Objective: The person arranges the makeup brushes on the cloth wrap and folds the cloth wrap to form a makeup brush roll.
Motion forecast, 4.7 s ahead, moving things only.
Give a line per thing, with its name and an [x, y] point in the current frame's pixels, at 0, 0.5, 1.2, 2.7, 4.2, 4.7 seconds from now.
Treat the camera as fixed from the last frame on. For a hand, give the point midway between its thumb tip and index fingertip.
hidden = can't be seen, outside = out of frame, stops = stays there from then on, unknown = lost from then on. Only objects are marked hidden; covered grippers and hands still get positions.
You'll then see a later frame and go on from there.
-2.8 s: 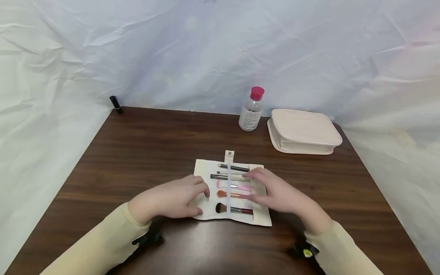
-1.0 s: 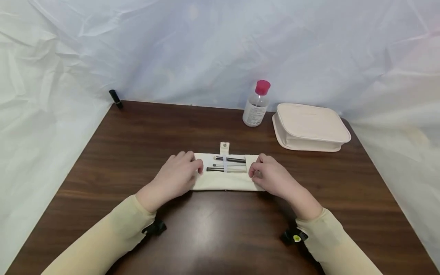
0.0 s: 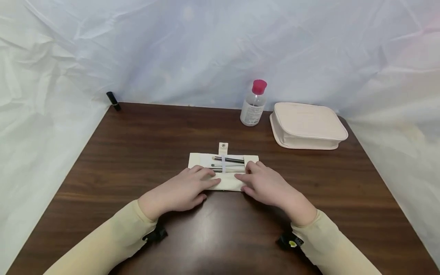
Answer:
left hand: [214, 191] [212, 188] [197, 162] [217, 174] stops
right hand: [240, 184] [243, 184] [249, 165] [231, 174] [222, 171] [222, 172]

